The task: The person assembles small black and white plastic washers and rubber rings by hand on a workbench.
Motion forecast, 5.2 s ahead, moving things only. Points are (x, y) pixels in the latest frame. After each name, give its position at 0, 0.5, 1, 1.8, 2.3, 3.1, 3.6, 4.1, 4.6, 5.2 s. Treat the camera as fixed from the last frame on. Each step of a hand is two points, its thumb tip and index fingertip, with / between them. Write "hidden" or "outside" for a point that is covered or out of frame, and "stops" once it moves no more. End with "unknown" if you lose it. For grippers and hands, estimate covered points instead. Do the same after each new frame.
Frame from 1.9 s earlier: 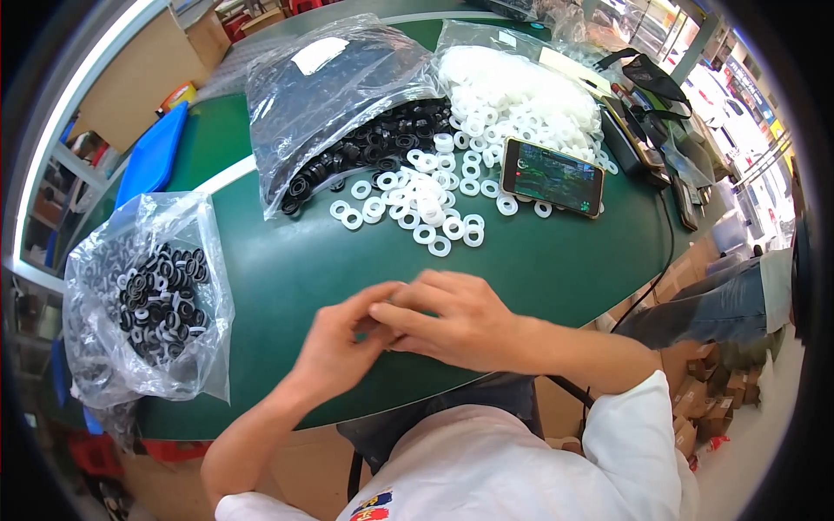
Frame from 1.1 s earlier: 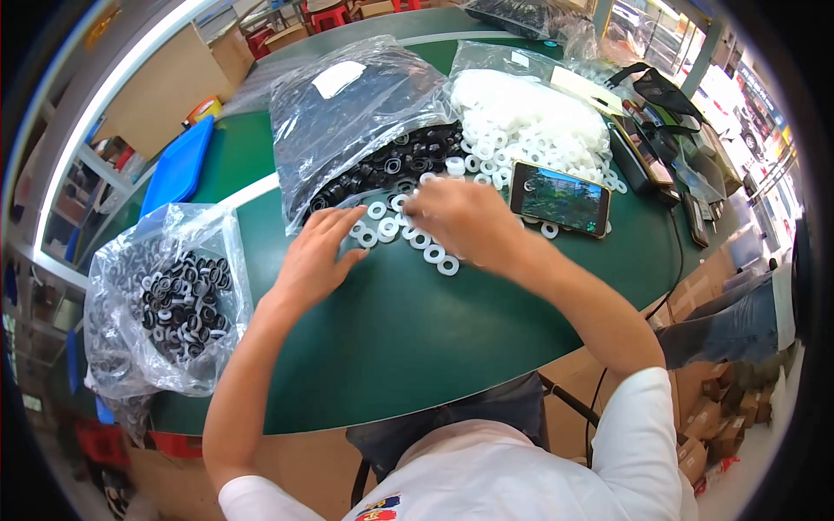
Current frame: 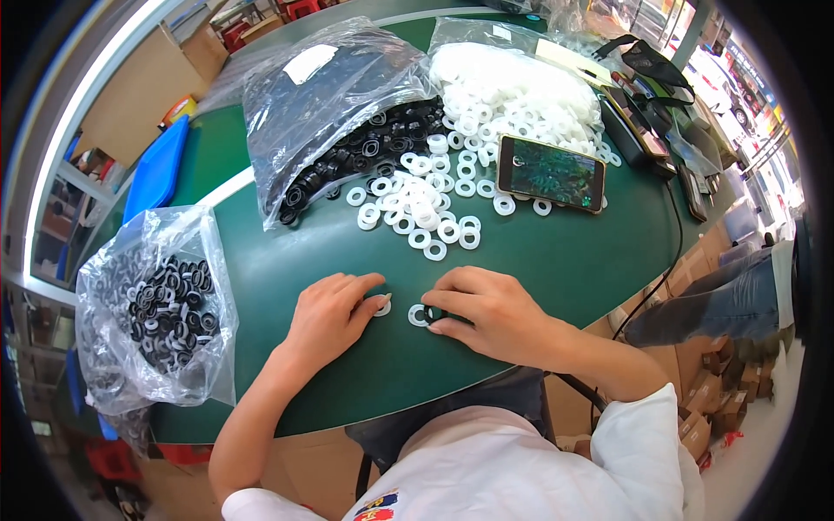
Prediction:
black rubber ring: (433, 313) (418, 319) (396, 322) hidden hidden hidden hidden hidden hidden hidden
black rubber ring: hidden hidden hidden (361, 228) (384, 313) hidden hidden hidden hidden hidden
white plastic washer: hidden hidden hidden hidden hidden (352, 197) (352, 197) (352, 197) (372, 239) (414, 311)
left hand: (371, 300)/(379, 281) (381, 326)/(386, 285) (399, 330)/(398, 289) (323, 325)/(305, 276) (389, 337)/(374, 273) (384, 331)/(375, 281) (126, 290)/(114, 276) (333, 269)/(327, 242) (372, 252)/(370, 221) (408, 333)/(423, 290)
right hand: (438, 328)/(429, 306) (423, 329)/(422, 312) (400, 336)/(389, 314) (368, 240)/(352, 219) (396, 322)/(381, 306) (387, 339)/(363, 313) (333, 200)/(338, 192) (376, 343)/(367, 325) (462, 332)/(444, 322) (473, 338)/(455, 314)

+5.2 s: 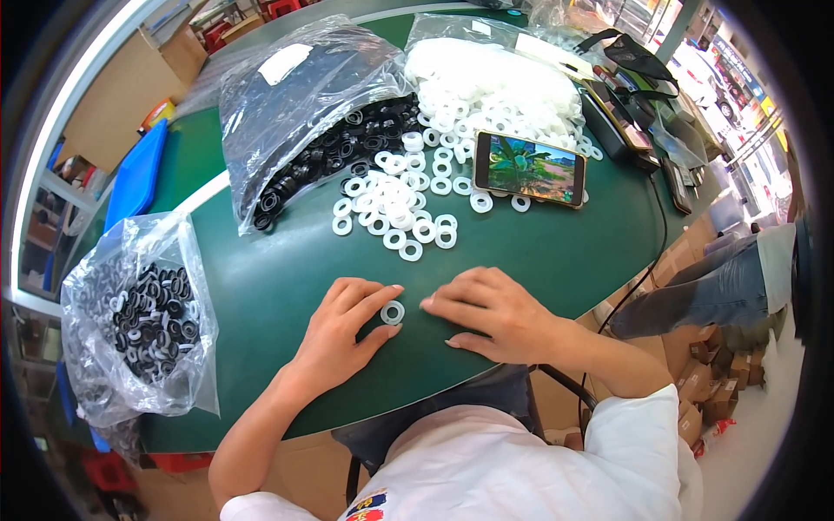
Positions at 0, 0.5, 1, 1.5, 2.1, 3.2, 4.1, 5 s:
black rubber ring: hidden (442, 312) (404, 317) (405, 323) (401, 323) hidden hidden hidden
white plastic washer: (341, 225) (341, 225) (341, 225) (341, 225) (341, 225) (341, 225) (340, 225) (343, 263)
black rubber ring: hidden hidden hidden hidden hidden hidden (456, 273) (466, 291)
left hand: (388, 335)/(401, 292) (391, 337)/(401, 293) (395, 342)/(402, 289) (395, 349)/(402, 289) (391, 346)/(401, 288) (103, 297)/(93, 289) (340, 246)/(337, 216) (335, 261)/(340, 236)
right hand: (454, 338)/(434, 315) (447, 330)/(441, 295) (414, 330)/(406, 306) (415, 337)/(409, 319) (412, 334)/(404, 316) (353, 142)/(342, 126) (467, 298)/(450, 262) (481, 304)/(467, 299)

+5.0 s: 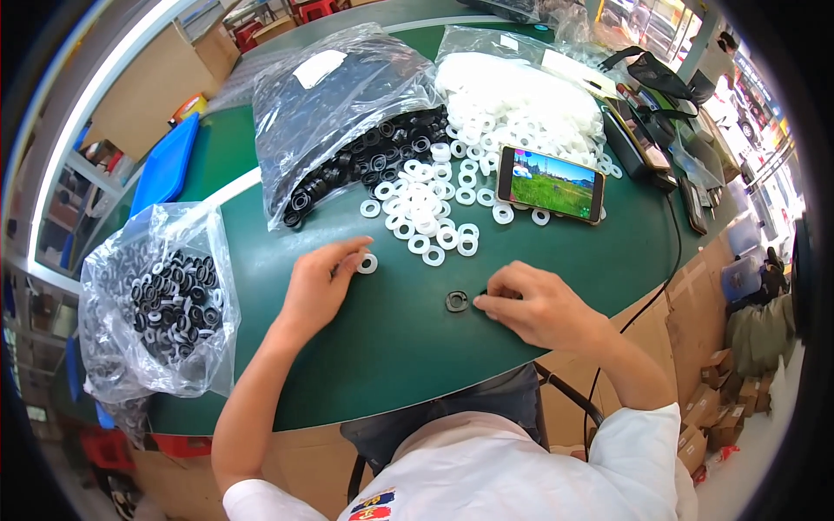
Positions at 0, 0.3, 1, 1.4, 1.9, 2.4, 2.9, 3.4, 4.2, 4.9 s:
black rubber ring: (483, 298) (492, 303) (413, 336) (413, 337) (406, 341) (400, 346) hidden hidden hidden hidden
black rubber ring: (456, 301) (456, 301) (456, 301) (456, 301) (456, 301) (452, 297) (466, 302) (470, 306) (477, 311) (414, 313)
white plastic washer: hidden hidden hidden hidden hidden hidden hidden (399, 222) (408, 301) hidden
left hand: (360, 260)/(366, 237) (362, 268)/(372, 242) (403, 361)/(408, 292) (405, 360)/(413, 298) (411, 357)/(416, 303) (399, 354)/(408, 330) (128, 271)/(120, 260) (389, 238)/(399, 211) (400, 324)/(426, 283) (404, 332)/(405, 266)
right hand: (497, 312)/(484, 306) (500, 320)/(485, 285) (423, 351)/(413, 332) (421, 350)/(413, 335) (423, 353)/(412, 332) (455, 315)/(442, 293) (471, 313)/(457, 292) (466, 296)/(492, 291) (482, 327)/(474, 303) (430, 324)/(411, 307)

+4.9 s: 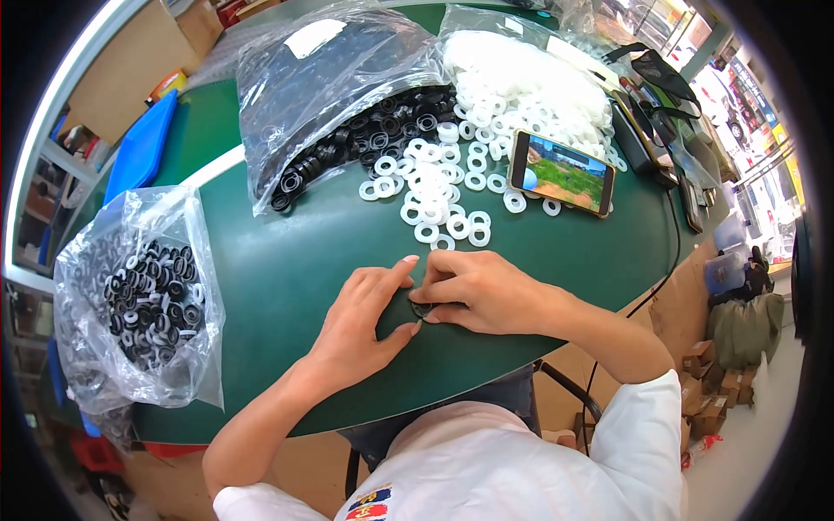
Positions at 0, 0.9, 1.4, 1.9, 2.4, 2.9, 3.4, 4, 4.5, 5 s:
white plastic washer: (369, 190) (369, 190) (369, 190) (362, 215) (426, 311) (427, 317) hidden hidden hidden hidden
black rubber ring: hidden hidden hidden (461, 305) (470, 302) (449, 315) (428, 316) hidden hidden hidden
left hand: (409, 327)/(412, 256) (213, 278)/(212, 253) (241, 241)/(239, 197) (360, 227)/(360, 190) (420, 325)/(437, 280) (419, 338)/(437, 279) (415, 347)/(426, 270) (424, 331)/(426, 275) (147, 276)/(146, 270) (382, 331)/(378, 269)
right hand: (436, 318)/(416, 301) (407, 160)/(396, 138) (392, 143)/(385, 125) (465, 321)/(464, 294) (469, 324)/(466, 276) (458, 336)/(443, 316) (432, 333)/(434, 310) (423, 338)/(428, 317) (381, 175)/(382, 154) (391, 321)/(384, 298)

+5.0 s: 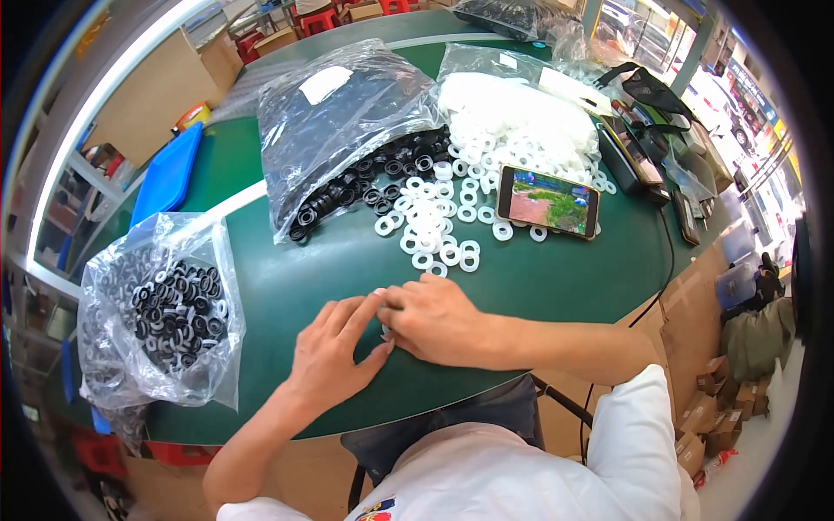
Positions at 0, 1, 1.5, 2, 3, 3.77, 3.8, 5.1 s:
white plastic washer: (387, 332) (405, 332) (404, 335) (404, 335) (403, 342) hidden hidden hidden
black rubber ring: hidden (457, 309) (454, 318) (455, 318) (406, 337) hidden hidden hidden
left hand: (384, 346)/(380, 289) (405, 346)/(413, 312) (401, 354)/(410, 305) (402, 357)/(411, 309) (402, 360)/(406, 294) (242, 303)/(240, 270) (210, 294)/(207, 263) (402, 350)/(409, 310)
right hand: (393, 337)/(387, 317) (470, 328)/(429, 286) (464, 329)/(442, 295) (470, 333)/(452, 300) (416, 345)/(404, 330) (402, 239)/(390, 215) (404, 219)/(394, 199) (387, 200)/(374, 197)

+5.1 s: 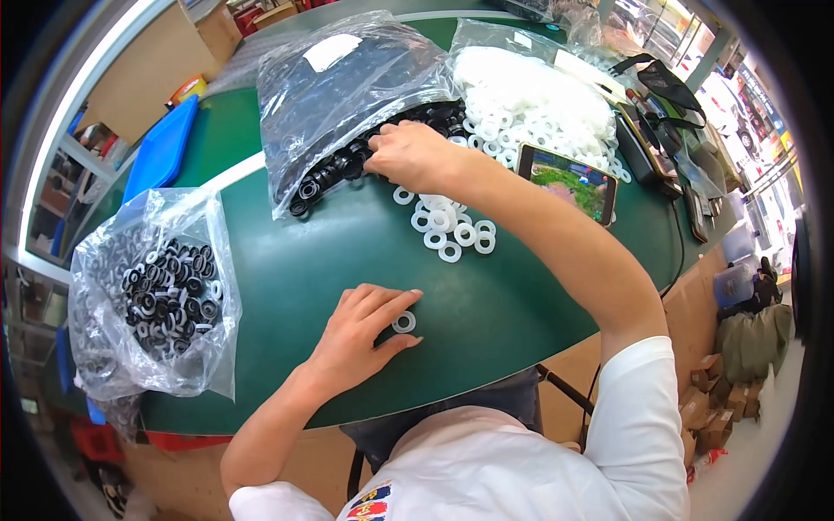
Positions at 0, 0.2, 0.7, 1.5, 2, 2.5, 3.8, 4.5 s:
black rubber ring: hidden hidden hidden hidden (434, 303) (456, 313) (408, 313) hidden
left hand: (409, 336)/(419, 294) (406, 336)/(416, 303) (399, 334)/(409, 309) (399, 334)/(409, 309) (400, 335)/(410, 310) (408, 340)/(418, 303) (402, 348)/(407, 280) (403, 334)/(403, 285)
right hand: (394, 175)/(380, 171) (391, 176)/(384, 171) (394, 178)/(392, 178) (379, 200)/(383, 188) (439, 321)/(435, 303) (461, 325)/(457, 309) (420, 338)/(407, 328) (403, 343)/(381, 323)

